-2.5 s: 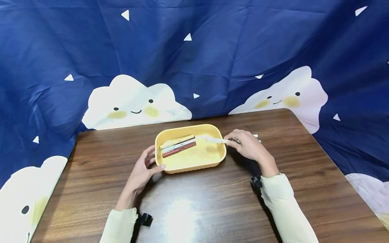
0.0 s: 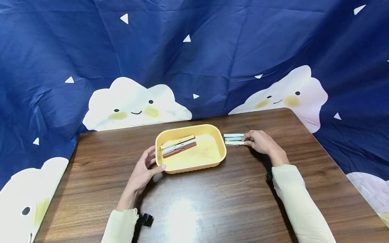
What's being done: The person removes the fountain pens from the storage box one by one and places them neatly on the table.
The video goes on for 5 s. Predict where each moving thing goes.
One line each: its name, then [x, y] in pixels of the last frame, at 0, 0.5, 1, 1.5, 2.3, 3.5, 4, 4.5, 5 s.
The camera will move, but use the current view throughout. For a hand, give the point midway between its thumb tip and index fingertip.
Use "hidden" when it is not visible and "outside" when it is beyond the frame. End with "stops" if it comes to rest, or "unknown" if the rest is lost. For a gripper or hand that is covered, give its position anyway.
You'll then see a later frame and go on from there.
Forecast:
right hand: [248, 142] [248, 141] [245, 137] [233, 133] [215, 136] [198, 140] [191, 143] [185, 144] [181, 149]

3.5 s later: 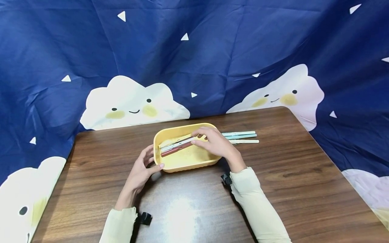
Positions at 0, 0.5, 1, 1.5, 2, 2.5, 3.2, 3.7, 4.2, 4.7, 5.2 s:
dark red fountain pen: [177, 148] [177, 148] [177, 148] [177, 148] [176, 149] [177, 151] [178, 152] [178, 152] [178, 147] [182, 145] [185, 142]
right hand: [196, 139] [189, 141] [184, 143] [179, 148] [178, 151] [180, 154] [181, 154] [181, 152] [181, 148] [184, 146] [187, 142]

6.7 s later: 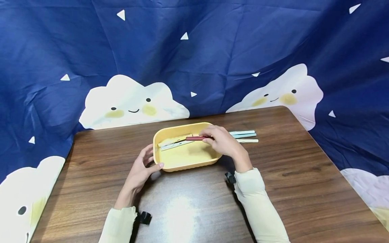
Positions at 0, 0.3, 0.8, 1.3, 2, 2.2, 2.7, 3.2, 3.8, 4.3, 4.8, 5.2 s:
dark red fountain pen: [204, 138] [207, 138] [215, 138] [222, 137] [228, 138] [231, 138] [238, 138] [239, 142] stops
right hand: [205, 138] [208, 138] [217, 137] [223, 138] [229, 139] [232, 139] [239, 138] stops

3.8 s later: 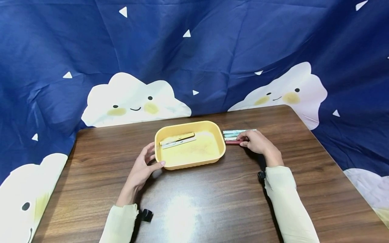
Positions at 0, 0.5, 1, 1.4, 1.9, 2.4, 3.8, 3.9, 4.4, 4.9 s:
right hand: [243, 142] [244, 141] [244, 141] [242, 140] [238, 135] [223, 133] [190, 141] [188, 142] [183, 144] [179, 145]

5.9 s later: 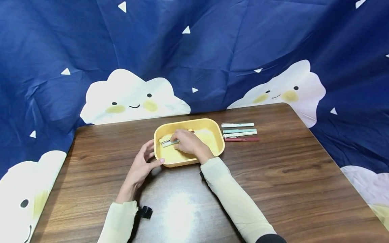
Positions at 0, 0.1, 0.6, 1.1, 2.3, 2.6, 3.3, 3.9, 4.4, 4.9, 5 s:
pale gray-blue fountain pen: [177, 142] [178, 142] [179, 146] [179, 147] [182, 140] [184, 139] [190, 136] [199, 136] [209, 134] [217, 135] [219, 135]
right hand: [177, 144] [178, 145] [178, 147] [179, 147] [183, 140] [184, 139] [190, 137] [198, 136] [208, 135] [216, 135] [218, 135]

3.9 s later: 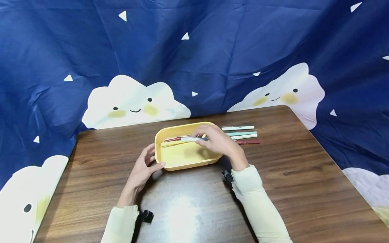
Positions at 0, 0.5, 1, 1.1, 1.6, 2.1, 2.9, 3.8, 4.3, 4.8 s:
pale gray-blue fountain pen: [199, 139] [208, 137] [216, 138] [218, 137] [227, 139] [232, 141] [240, 140] [240, 144] stops
right hand: [198, 139] [208, 138] [216, 138] [218, 138] [224, 140] [230, 142] [238, 140] [241, 142] stops

